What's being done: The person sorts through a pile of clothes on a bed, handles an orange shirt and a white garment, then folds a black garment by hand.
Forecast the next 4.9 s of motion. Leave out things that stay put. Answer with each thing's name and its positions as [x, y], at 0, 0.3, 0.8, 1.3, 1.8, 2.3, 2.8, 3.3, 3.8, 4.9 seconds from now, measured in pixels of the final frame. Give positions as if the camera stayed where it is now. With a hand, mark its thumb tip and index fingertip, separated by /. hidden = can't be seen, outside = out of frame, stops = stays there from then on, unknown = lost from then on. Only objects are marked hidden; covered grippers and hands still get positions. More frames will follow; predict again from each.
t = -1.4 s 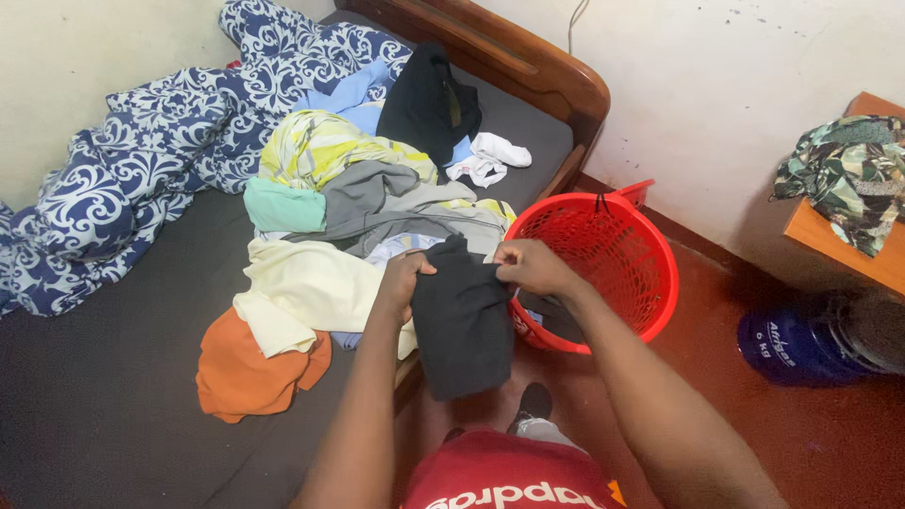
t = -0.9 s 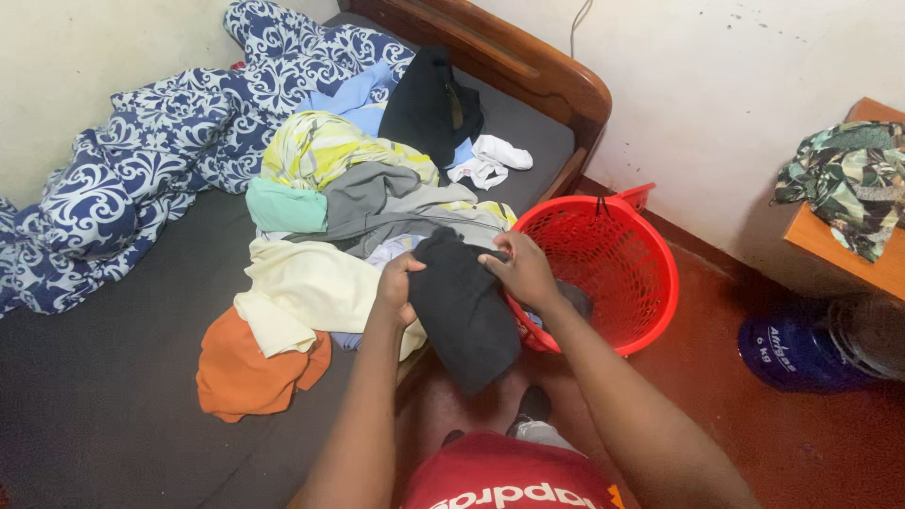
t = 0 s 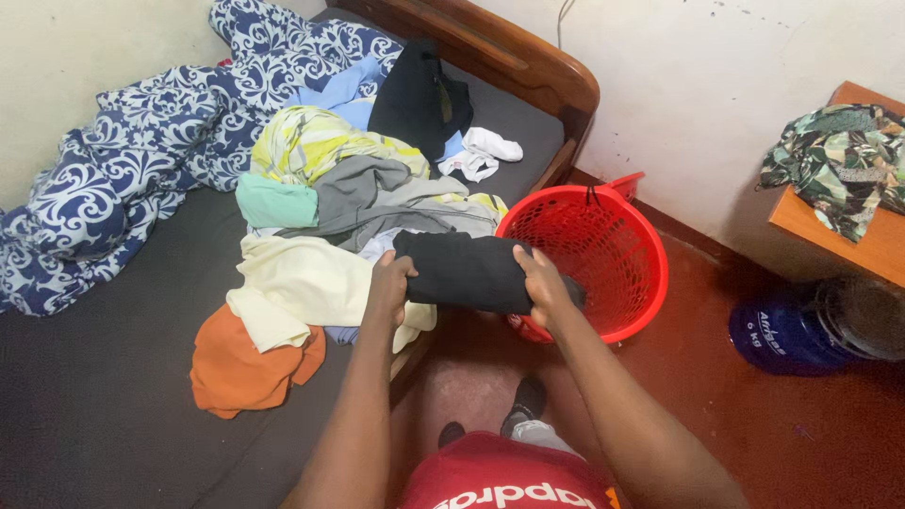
black garment: [467, 273] [472, 278] [476, 291] [476, 292] [474, 289] [467, 282] [478, 272] [479, 272] [488, 283] [476, 281]
left hand: [413, 265]/[412, 256] [431, 248]/[395, 238] [447, 261]/[427, 268] [432, 252]/[430, 274] [423, 246]/[426, 269] [415, 242]/[408, 253] [470, 304]/[416, 239] [455, 305]/[418, 245] [460, 309]/[457, 253] [451, 287]/[434, 279]
right hand: [517, 249]/[507, 250] [521, 245]/[514, 254] [515, 249]/[508, 259] [529, 256]/[525, 276] [512, 247]/[516, 265] [492, 274]/[501, 261] [516, 243]/[521, 251] [515, 252]/[520, 246] [501, 274]/[507, 252] [512, 244]/[508, 259]

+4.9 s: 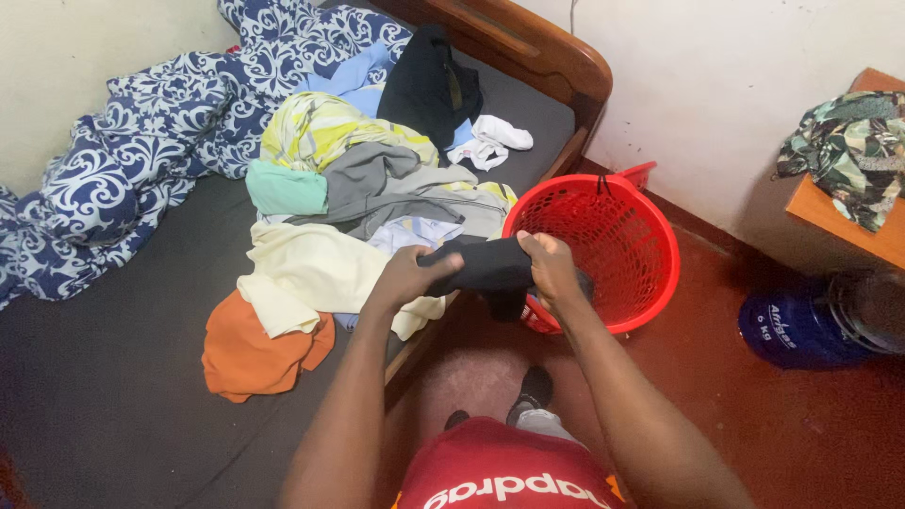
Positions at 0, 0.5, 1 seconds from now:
left hand: [461, 276]/[443, 268] [441, 242]/[437, 265] [441, 240]/[440, 262]
right hand: [522, 233]/[518, 248] [535, 230]/[524, 241] [548, 231]/[533, 239]

